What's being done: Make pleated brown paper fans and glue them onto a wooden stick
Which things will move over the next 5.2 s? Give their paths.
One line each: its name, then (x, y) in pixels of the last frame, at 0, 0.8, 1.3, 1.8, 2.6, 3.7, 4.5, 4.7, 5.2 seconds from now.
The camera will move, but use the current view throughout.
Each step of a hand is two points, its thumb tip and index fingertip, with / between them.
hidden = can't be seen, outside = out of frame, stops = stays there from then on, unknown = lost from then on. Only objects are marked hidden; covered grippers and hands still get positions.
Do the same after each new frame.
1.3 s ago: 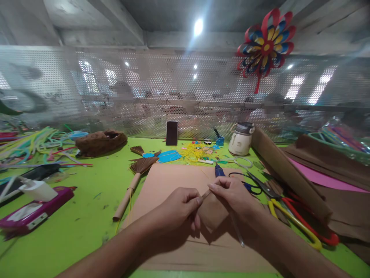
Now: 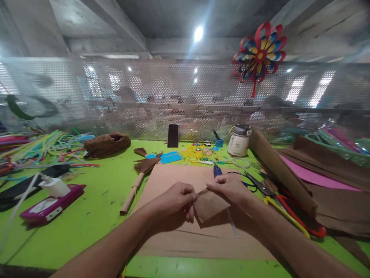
small brown paper piece: (210, 206) (199, 208) (200, 201) (201, 204) (200, 208) (199, 206) (200, 203) (201, 204) (200, 209)
left hand: (202, 196)/(194, 206) (203, 193)/(192, 202) (197, 189)/(195, 196) unknown

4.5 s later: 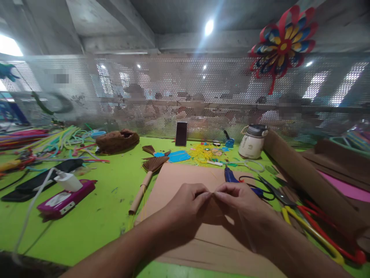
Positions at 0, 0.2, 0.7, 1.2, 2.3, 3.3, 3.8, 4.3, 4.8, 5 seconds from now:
small brown paper piece: (213, 208) (214, 210) (213, 215) (217, 211) (216, 203) (213, 206) (214, 202) (212, 201) (210, 212) (209, 211)
left hand: (214, 198)/(213, 209) (215, 197)/(218, 210) (216, 198)/(216, 211) (214, 199)/(215, 207) (209, 192)/(217, 188) (203, 195)/(210, 197) (203, 189)/(209, 178) (202, 191)/(209, 182) (209, 195)/(201, 215) (211, 196)/(196, 209)
right hand: (216, 195)/(216, 200) (216, 194)/(216, 199) (215, 198)/(214, 198) (213, 198)/(216, 199) (221, 192)/(220, 191) (221, 195)/(217, 193) (223, 194)/(220, 193) (221, 194)/(219, 194) (215, 199)/(211, 202) (214, 197)/(211, 200)

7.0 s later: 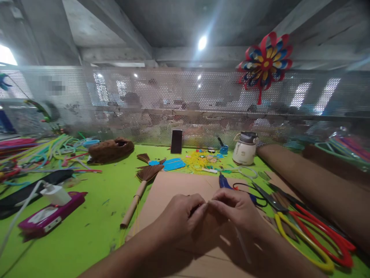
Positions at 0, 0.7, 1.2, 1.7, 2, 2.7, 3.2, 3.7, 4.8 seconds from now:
small brown paper piece: (208, 221) (208, 225) (209, 225) (213, 210) (211, 207) (208, 213) (209, 200) (208, 211) (205, 217)
right hand: (210, 205)/(214, 210) (210, 201)/(215, 212) (208, 202)/(213, 210) (218, 192)/(226, 203) (218, 193)/(225, 202) (214, 197)/(219, 204) (218, 191)/(222, 200) (212, 201)/(208, 199) (210, 209)/(210, 213)

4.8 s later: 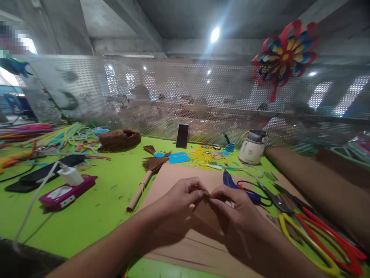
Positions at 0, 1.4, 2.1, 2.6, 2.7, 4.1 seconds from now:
small brown paper piece: (207, 208) (208, 210) (211, 205) (211, 207) (211, 207) (214, 214)
left hand: (207, 196)/(206, 199) (208, 200)/(209, 202) (205, 196)/(204, 198) (200, 196)/(201, 198) (200, 197)/(201, 198) (200, 202)/(200, 205)
right hand: (212, 201)/(212, 205) (215, 201)/(212, 203) (217, 198)/(219, 203) (217, 198)/(219, 205) (217, 198)/(219, 205) (219, 202)/(226, 208)

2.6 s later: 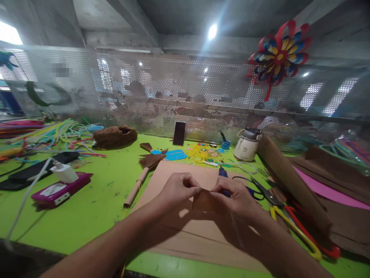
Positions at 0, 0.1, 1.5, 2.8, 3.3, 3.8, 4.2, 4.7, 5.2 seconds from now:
small brown paper piece: (206, 202) (207, 201) (209, 208) (203, 201) (207, 201) (205, 225) (200, 222) stops
left hand: (196, 192)/(197, 193) (196, 192)/(197, 193) (196, 197)/(196, 200) (196, 195)/(191, 195) (207, 211)/(210, 215) (202, 209)/(203, 214) (193, 208)/(196, 211) (193, 210)/(195, 210) (196, 208)/(193, 213)
right hand: (212, 193)/(215, 200) (212, 193)/(214, 200) (215, 196)/(220, 203) (217, 184)/(224, 195) (216, 201)/(211, 205) (204, 211)/(203, 216) (205, 205)/(205, 214) stops

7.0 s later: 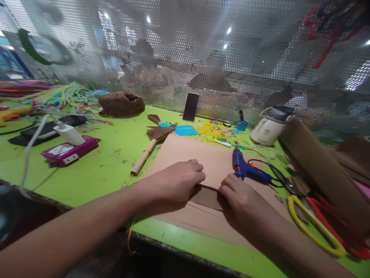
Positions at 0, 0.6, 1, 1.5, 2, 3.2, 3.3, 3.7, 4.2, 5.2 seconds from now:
small brown paper piece: (207, 197) (203, 198) (210, 198) (211, 197) (213, 198) (225, 197) (224, 197) (212, 210) (206, 204) (207, 203)
left hand: (198, 186)/(198, 190) (209, 186)/(206, 193) (214, 189)/(210, 198) (215, 192)/(202, 205) (206, 190)/(195, 202) (218, 214)/(216, 226) (217, 195)/(219, 201) (208, 196)/(210, 196) (203, 188)/(204, 193) (196, 190)/(198, 195)
right hand: (223, 197)/(220, 204) (220, 194)/(217, 200) (218, 193)/(219, 209) (220, 195)/(227, 213) (224, 196)/(233, 217) (233, 193)/(219, 212) (226, 195)/(214, 204) (216, 195)/(214, 207) (215, 196)/(212, 207) (220, 193)/(218, 203)

